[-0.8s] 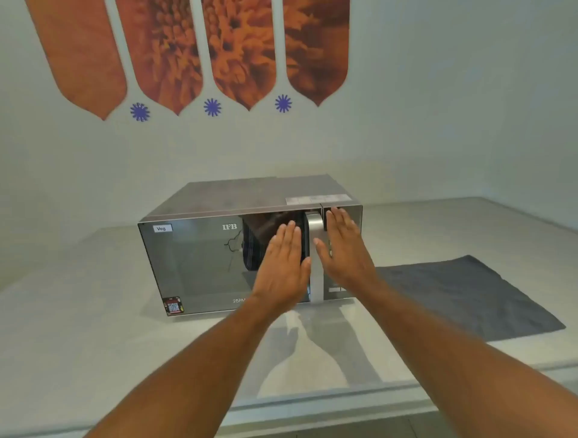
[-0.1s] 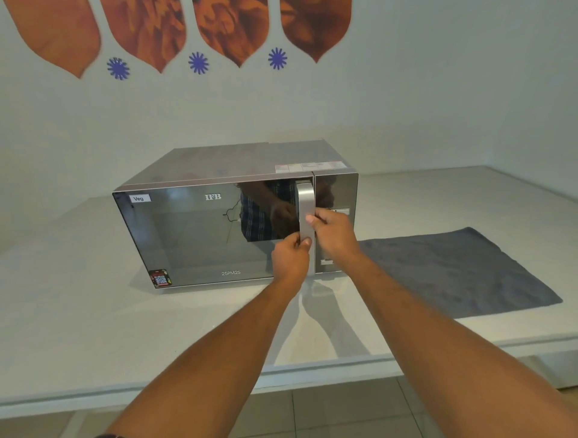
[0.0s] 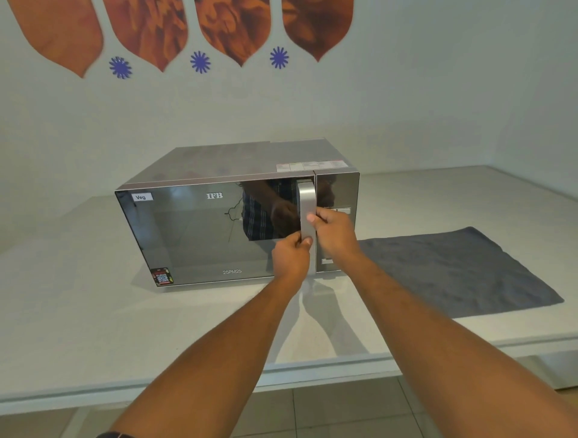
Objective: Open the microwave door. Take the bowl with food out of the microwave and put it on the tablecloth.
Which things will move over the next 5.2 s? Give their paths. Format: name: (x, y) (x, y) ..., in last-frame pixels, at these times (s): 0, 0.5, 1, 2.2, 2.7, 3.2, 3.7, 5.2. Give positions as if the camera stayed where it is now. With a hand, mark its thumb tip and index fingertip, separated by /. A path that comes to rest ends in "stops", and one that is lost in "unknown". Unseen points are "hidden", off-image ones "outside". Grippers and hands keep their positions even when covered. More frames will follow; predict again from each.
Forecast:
mirrored microwave door: (221, 231) (221, 241) (202, 263) (128, 306) (74, 308) stops
glass bowl with orange food: hidden hidden hidden (231, 222) (231, 222) (231, 222) (237, 220) (274, 259)
left hand: (308, 234)/(309, 233) (314, 258)/(309, 253) (314, 305)/(326, 289) (188, 323)/(126, 296) (183, 303)/(138, 276) (212, 230)/(199, 217) (219, 221)/(216, 211) (256, 264)/(259, 247)
right hand: (308, 213)/(305, 215) (309, 232)/(310, 223) (304, 250)/(300, 238) (241, 269)/(229, 272) (243, 262)/(232, 266) (259, 229)/(258, 224) (255, 212)/(254, 209) (299, 248)/(285, 251)

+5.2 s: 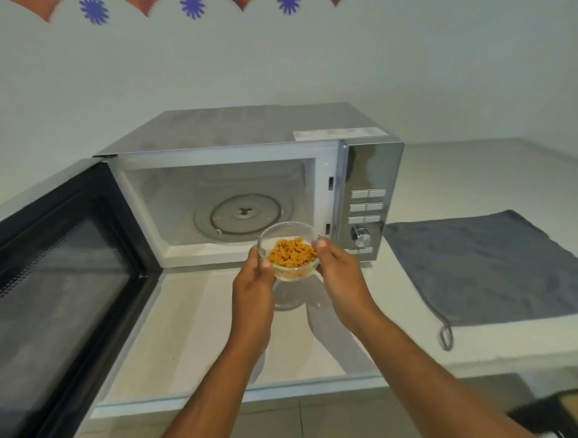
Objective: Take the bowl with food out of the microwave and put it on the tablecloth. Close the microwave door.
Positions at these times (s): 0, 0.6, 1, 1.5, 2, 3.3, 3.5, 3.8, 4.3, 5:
mirrored microwave door: (54, 307) (54, 307) (54, 307) (54, 307) (54, 307) (66, 340) (95, 325) (151, 300) (198, 259) (222, 222)
glass bowl with orange food: (290, 252) (441, 277) (471, 252) stops
left hand: (268, 260)/(271, 237) (418, 286)/(418, 261) (448, 255)/(443, 243) (450, 252)/(450, 244) (383, 283)/(374, 262) (59, 433)/(35, 378) outside/(134, 382) outside/(269, 430) (262, 364)/(262, 356) (328, 242)/(324, 232)
right hand: (320, 240)/(302, 243) (483, 273)/(456, 278) (511, 250)/(487, 252) (506, 248)/(483, 251) (438, 268)/(433, 254) outside outside (53, 346)/(42, 350) (305, 224)/(291, 204) (342, 216)/(341, 206)

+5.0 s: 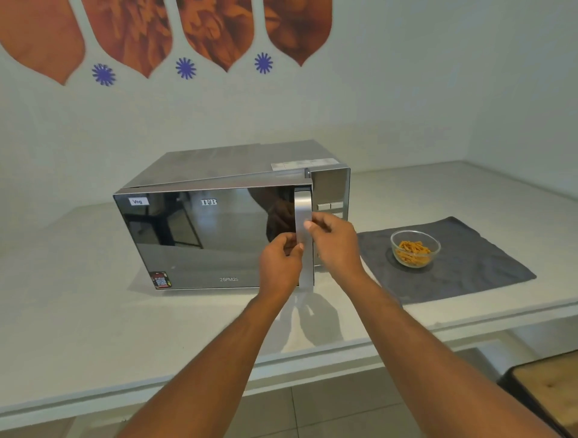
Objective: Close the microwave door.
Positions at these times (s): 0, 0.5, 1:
left hand: (301, 241)/(299, 235) (302, 227)/(298, 222) (302, 224)/(298, 221)
right hand: (309, 221)/(308, 215) (307, 209)/(310, 202) (305, 207)/(309, 201)

